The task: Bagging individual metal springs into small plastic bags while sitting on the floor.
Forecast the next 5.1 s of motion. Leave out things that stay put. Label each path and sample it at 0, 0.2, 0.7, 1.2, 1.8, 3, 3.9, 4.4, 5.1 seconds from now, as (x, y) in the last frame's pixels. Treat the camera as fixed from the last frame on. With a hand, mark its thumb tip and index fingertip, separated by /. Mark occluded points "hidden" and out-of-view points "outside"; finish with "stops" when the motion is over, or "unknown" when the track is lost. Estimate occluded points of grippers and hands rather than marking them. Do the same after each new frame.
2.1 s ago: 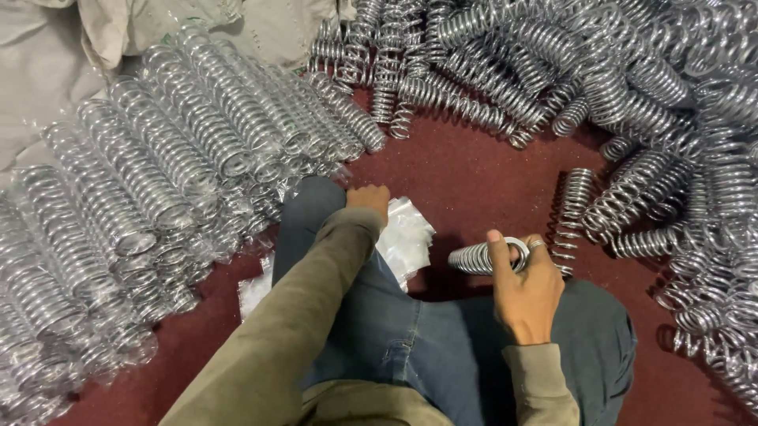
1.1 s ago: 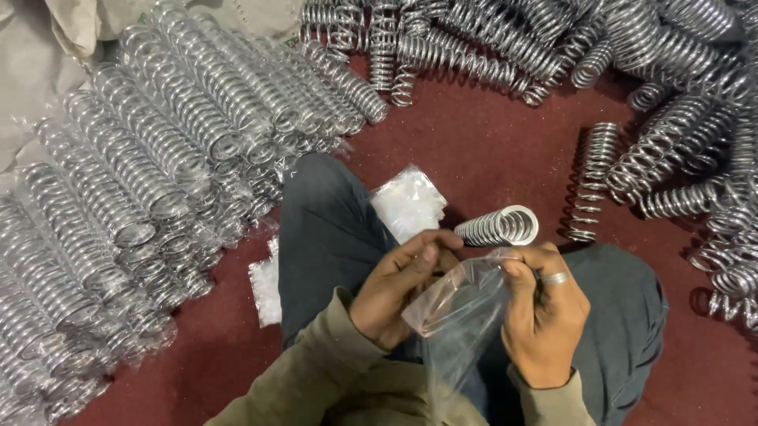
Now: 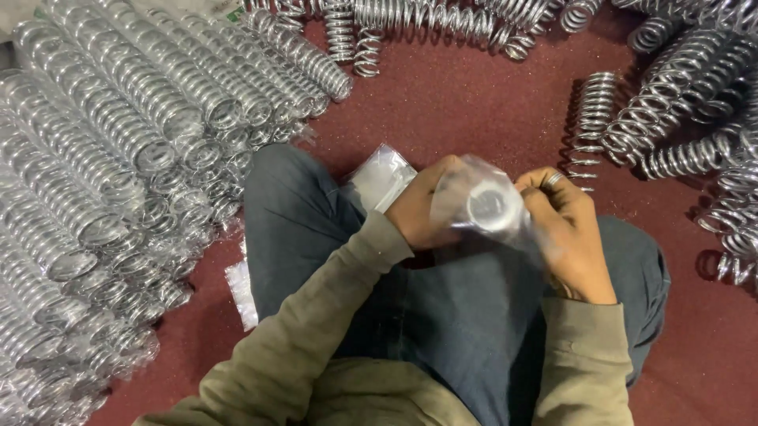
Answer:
chrome coil spring: (487, 207) (487, 207) (475, 216) (480, 212) (481, 149) (455, 287) outside outside hidden
clear plastic bag: (491, 211) (479, 215) (463, 197) (510, 193) (494, 130) (457, 286) outside outside hidden
chrome coil spring: (591, 130) (591, 130) (591, 130) (591, 130) (591, 130) (591, 130) (591, 130) (579, 140) (540, 158)
left hand: (463, 183)/(467, 191) (451, 190)/(453, 201) (440, 209)/(432, 197) (432, 216)/(443, 192) (472, 212)/(451, 178) (499, 334)/(492, 253) outside (9, 268)/outside (383, 185)/(367, 171)
right hand: (526, 191)/(511, 197) (484, 204)/(484, 203) (469, 212)/(478, 199) (487, 228)/(492, 211) (439, 237)/(476, 201) (492, 289)/(494, 254) (451, 318)/(448, 282) (536, 215)/(540, 191) (482, 214)/(486, 190)

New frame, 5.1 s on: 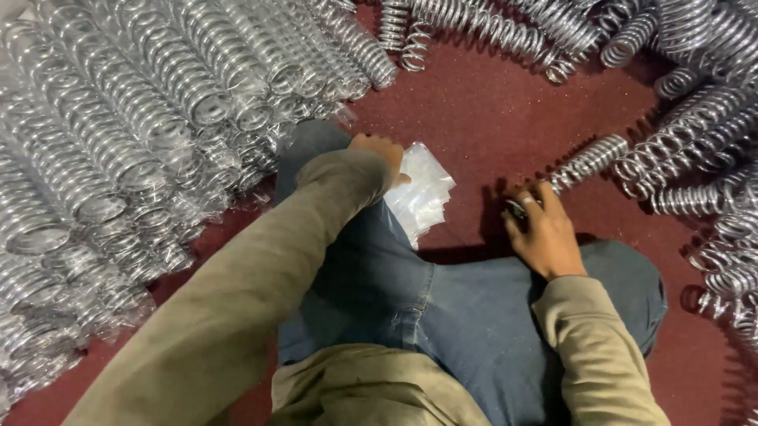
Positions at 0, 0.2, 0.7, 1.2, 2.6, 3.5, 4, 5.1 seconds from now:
chrome coil spring: (568, 175) (563, 183) (517, 218) (509, 233) (527, 225) stops
clear plastic bag: hidden hidden hidden (438, 150) (482, 288) (519, 243) (517, 329) (514, 223)
left hand: (409, 177)/(393, 161) (406, 172)/(395, 160) (397, 157)/(390, 148) (429, 144)/(416, 151) (504, 222)/(502, 239) (504, 190)/(498, 210) (553, 251)/(549, 270) (486, 212)/(486, 214)
right hand: (506, 219)/(514, 197) (489, 233)/(499, 202) (536, 199)/(560, 179) (532, 212)/(530, 217) (550, 248)/(551, 262) (554, 235)/(552, 215) (597, 346)/(577, 311) (526, 214)/(516, 220)

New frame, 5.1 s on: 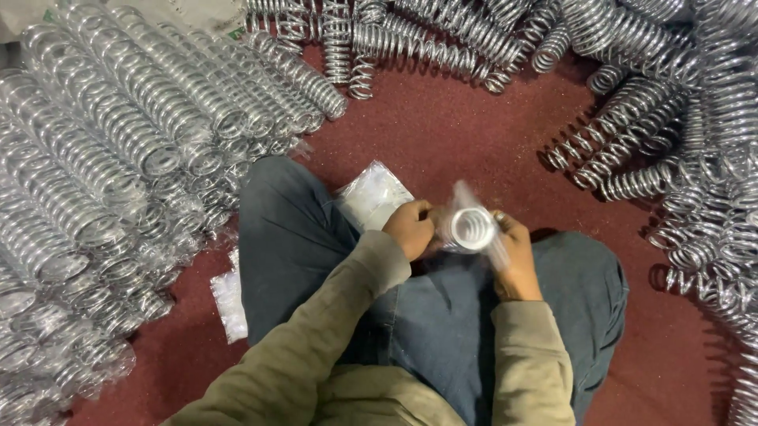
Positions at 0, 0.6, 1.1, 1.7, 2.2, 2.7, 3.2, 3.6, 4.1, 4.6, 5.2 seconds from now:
chrome coil spring: (470, 228) (459, 233) (455, 178) (411, 274) (435, 264) outside outside hidden hidden hidden hidden
clear plastic bag: (473, 227) (454, 233) (470, 162) (440, 261) (454, 253) (71, 218) outside hidden hidden hidden hidden
chrome coil spring: (598, 128) (598, 128) (598, 128) (598, 128) (598, 128) (598, 128) (598, 128) (598, 128) (598, 129) (464, 193) (443, 225)
left hand: (444, 221)/(446, 222) (425, 244)/(428, 211) (459, 228)/(433, 205) (467, 271)/(471, 256) (439, 305)/(401, 245) (172, 278)/(61, 212) outside (326, 226)/(326, 199) (370, 198)/(357, 175) (354, 186)/(358, 178) (345, 159)/(358, 143)
right hand: (483, 218)/(474, 224) (452, 243)/(460, 225) (430, 258)/(470, 214) (436, 281)/(442, 280) (483, 279)/(461, 237) (354, 361)/(361, 285) (390, 342)/(382, 293) (472, 270)/(478, 246) (546, 176)/(593, 149) (430, 213)/(460, 206) (452, 203)/(470, 205)

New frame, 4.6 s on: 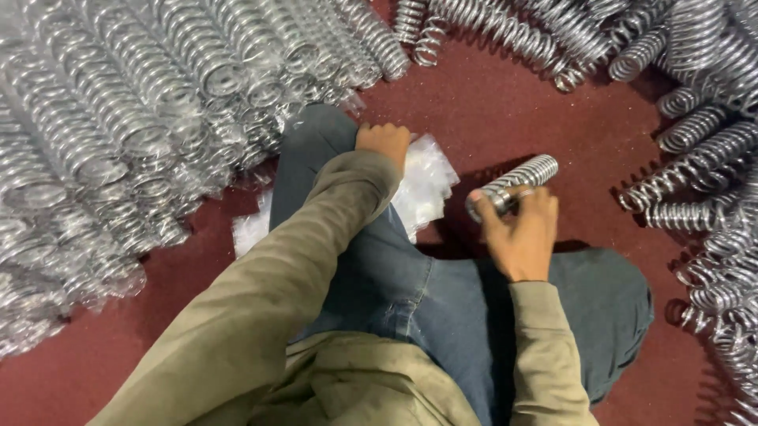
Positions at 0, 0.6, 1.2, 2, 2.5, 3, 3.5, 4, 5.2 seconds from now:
chrome coil spring: (513, 187) (493, 216) (502, 212) (502, 212) (492, 218) (493, 217) (485, 181) (492, 253) outside
clear plastic bag: hidden (445, 127) (462, 352) (525, 238) (493, 196) (506, 212) (487, 175) (494, 256) outside
left hand: (395, 157)/(400, 150) (410, 125)/(429, 110) (496, 286)/(498, 274) (509, 177)/(501, 196) (452, 192)/(445, 197) (457, 223)/(473, 189) (492, 218)/(466, 184) (536, 265)/(531, 260) (181, 2)/outside
right hand: (473, 201)/(506, 200) (517, 194)/(531, 200) (519, 277)/(522, 286) (537, 192)/(528, 203) (479, 207)/(481, 202) (473, 245)/(480, 228) (459, 251)/(493, 206) (512, 272)/(508, 278) (373, 332)/(370, 271)

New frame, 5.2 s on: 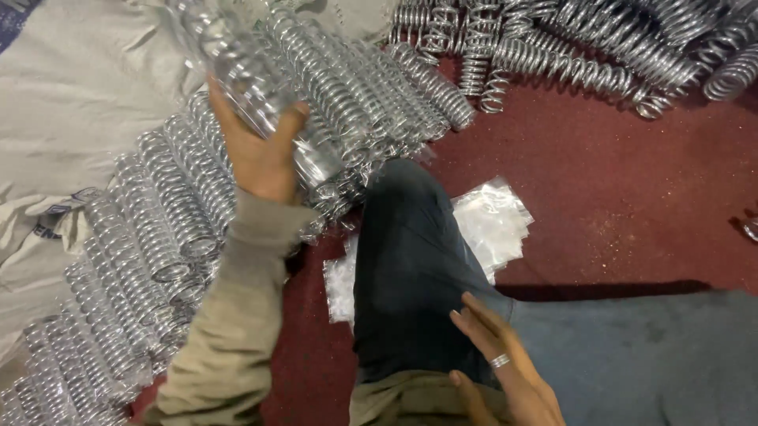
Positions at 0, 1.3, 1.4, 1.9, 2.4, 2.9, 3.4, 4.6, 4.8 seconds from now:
chrome coil spring: (251, 92) (263, 110) stops
clear plastic bag: (251, 92) (263, 110) stops
chrome coil spring: hidden (731, 231) (692, 240) (598, 253) (577, 264) (577, 264) (577, 264) (566, 268) (570, 265)
clear plastic bag: hidden hidden hidden hidden (569, 274) (553, 392) (524, 350) (591, 278) (594, 273)
left hand: (304, 108)/(213, 60) (474, 204)/(469, 197) (470, 205)/(474, 196) (468, 193)/(466, 188) (573, 240)/(573, 219) (595, 360)/(600, 344) (542, 265)/(533, 299) (519, 234)/(518, 239) (519, 248)/(530, 241)
right hand: (459, 372)/(453, 312) (625, 265)/(656, 249) (600, 269)/(623, 255) (622, 229)/(630, 250) (628, 250)/(635, 237) (636, 338)/(640, 339) (589, 321)/(579, 327) (549, 248)/(558, 244) (544, 272)/(561, 259)

